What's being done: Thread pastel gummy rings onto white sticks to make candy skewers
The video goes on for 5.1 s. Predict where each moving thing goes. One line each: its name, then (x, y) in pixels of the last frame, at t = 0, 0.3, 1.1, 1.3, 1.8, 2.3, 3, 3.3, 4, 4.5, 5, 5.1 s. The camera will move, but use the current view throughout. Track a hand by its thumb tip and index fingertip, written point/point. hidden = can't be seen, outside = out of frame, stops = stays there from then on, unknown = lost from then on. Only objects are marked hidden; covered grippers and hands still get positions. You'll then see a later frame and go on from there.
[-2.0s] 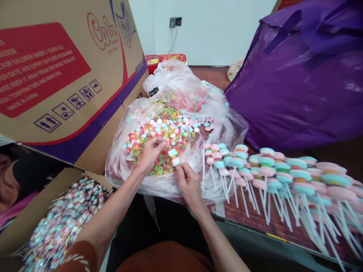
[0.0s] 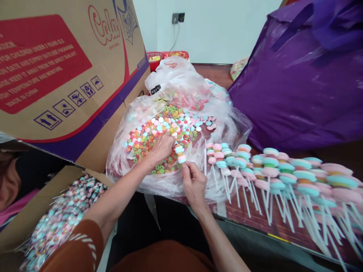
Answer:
candy skewer with blue discs: (181, 156) (176, 157) (170, 156) (170, 157) (177, 161) (178, 157) (176, 157) (176, 157) (176, 157) (173, 158) stops
right hand: (183, 165)/(180, 168) (179, 166)/(175, 170) (176, 167)/(171, 165) (177, 168)/(172, 169) (180, 168)/(175, 171) (183, 165)/(178, 168) (180, 165)/(177, 168) (180, 165)/(176, 170) (180, 166)/(176, 171) (178, 166)/(175, 172) stops

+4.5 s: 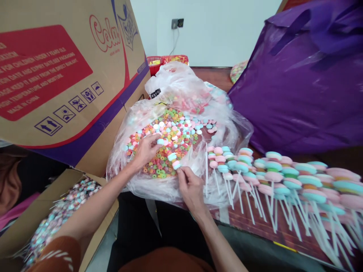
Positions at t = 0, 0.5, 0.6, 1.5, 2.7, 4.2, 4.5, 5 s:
white skewer stick: (206, 166) (206, 166) (206, 166) (206, 166) (205, 158) (168, 168) (167, 169) (164, 172)
blue candy disc: (161, 141) (163, 147) (163, 147) (172, 155) hidden hidden hidden hidden
pink candy disc: hidden hidden hidden hidden hidden (160, 151) (157, 154) (159, 159)
left hand: (161, 145)/(164, 139) (166, 151)/(164, 143) (165, 151)/(164, 143) (168, 158)/(173, 152) (166, 146)/(170, 147) (160, 151)/(161, 146) (161, 156)/(159, 151) (160, 161)/(162, 156)
right hand: (180, 170)/(177, 176) (178, 172)/(175, 177) (178, 172)/(175, 177) (181, 171)/(178, 179) (206, 167)/(204, 164) (175, 178)/(172, 181) (173, 178)/(166, 171) (169, 180)/(162, 173)

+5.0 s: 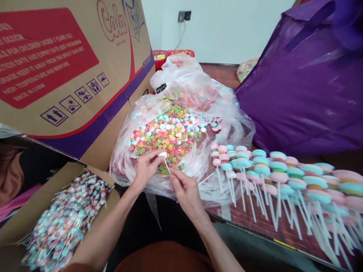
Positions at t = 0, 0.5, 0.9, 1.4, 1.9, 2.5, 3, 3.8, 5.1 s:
white skewer stick: (168, 168) (185, 164) (187, 165) (190, 165) (180, 166) (178, 165) (178, 161) stops
pink candy disc: (163, 155) (182, 159) (185, 160) (187, 161) (177, 161) stops
left hand: (164, 156)/(165, 152) (167, 155)/(173, 152) (168, 153)/(170, 153) (177, 154)/(179, 156) (175, 151)/(172, 147) (174, 153)/(172, 149) (175, 149)/(173, 147) (162, 132)/(168, 129) (166, 130)/(170, 129)
right hand: (172, 175)/(165, 169) (187, 171)/(181, 165) (190, 172)/(184, 167) (192, 173)/(185, 169) (184, 174)/(176, 169) (182, 172)/(178, 177) (181, 167)/(178, 174) (181, 167)/(178, 172) (180, 167)/(176, 171)

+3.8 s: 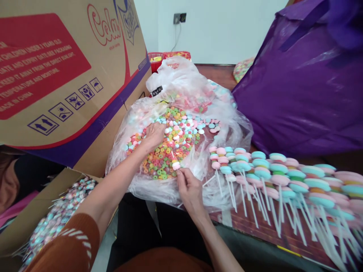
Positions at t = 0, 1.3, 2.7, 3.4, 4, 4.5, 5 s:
white skewer stick: (176, 164) (175, 164) (175, 165) (169, 168) (167, 167) (168, 165) (178, 163)
pink candy disc: (176, 165) (175, 166) (175, 166) (169, 168) (168, 169) (168, 166) (179, 166)
pink candy disc: hidden hidden hidden (159, 150) (161, 154) (164, 160) (176, 157)
left hand: (159, 135)/(165, 132) (163, 134)/(168, 132) (162, 149)/(167, 148) (162, 154)/(161, 148) (161, 157)/(164, 152) (162, 162)/(168, 157) (168, 152)/(172, 155)
right hand: (179, 172)/(176, 177) (178, 172)/(174, 176) (178, 172)/(174, 176) (173, 175)/(168, 175) (170, 173)/(169, 180) (170, 169)/(169, 177) (182, 170)/(180, 177)

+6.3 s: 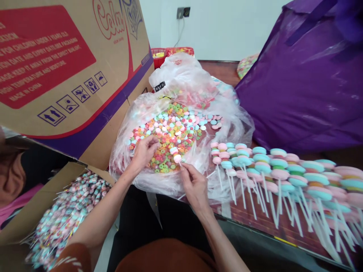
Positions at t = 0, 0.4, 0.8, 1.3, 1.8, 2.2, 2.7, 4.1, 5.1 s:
white skewer stick: (177, 157) (180, 156) (174, 157) (171, 158) stops
pink candy disc: (178, 159) (180, 158) (175, 158) (172, 159) (174, 158) (169, 159) (172, 162) stops
pink candy disc: (174, 150) (178, 150) (171, 150) (168, 150) (170, 149) (165, 151) (170, 156) stops
right hand: (182, 168)/(177, 165) (184, 168)/(180, 166) (179, 169)/(175, 166) (177, 169)/(172, 167) (178, 169)/(173, 167) (175, 169)/(170, 169) stops

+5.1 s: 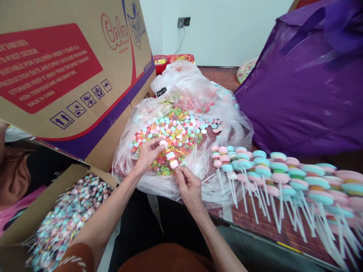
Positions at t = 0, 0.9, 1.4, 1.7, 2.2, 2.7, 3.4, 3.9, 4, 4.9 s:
white skewer stick: (173, 162) (174, 162) (185, 159) (262, 160) (256, 155) stops
pink candy disc: (174, 164) (176, 165) (189, 165) (263, 162) hidden hidden hidden hidden hidden hidden
pink candy disc: (171, 156) (173, 158) (185, 157) (261, 154) hidden hidden hidden hidden hidden hidden
pink candy disc: (163, 144) (170, 152) (180, 151) (259, 148) hidden hidden hidden hidden hidden hidden
white skewer stick: (207, 179) (207, 179) (207, 179) (207, 179) (201, 186) (206, 175) (205, 170) (206, 172) (205, 173) (203, 175)
left hand: (167, 146)/(166, 140) (167, 155)/(172, 150) (176, 156)/(176, 147) (173, 159)/(176, 157) (171, 149)/(176, 147) (179, 137)/(182, 137) (184, 131)/(187, 132) (179, 144)/(182, 148) (176, 145)/(181, 147) (184, 144)/(187, 148)
right hand: (177, 171)/(174, 174) (179, 171)/(176, 176) (199, 173)/(191, 178) (269, 168)/(261, 173) (194, 185)/(191, 186) (199, 183)/(196, 183) (197, 180)/(192, 178) stops

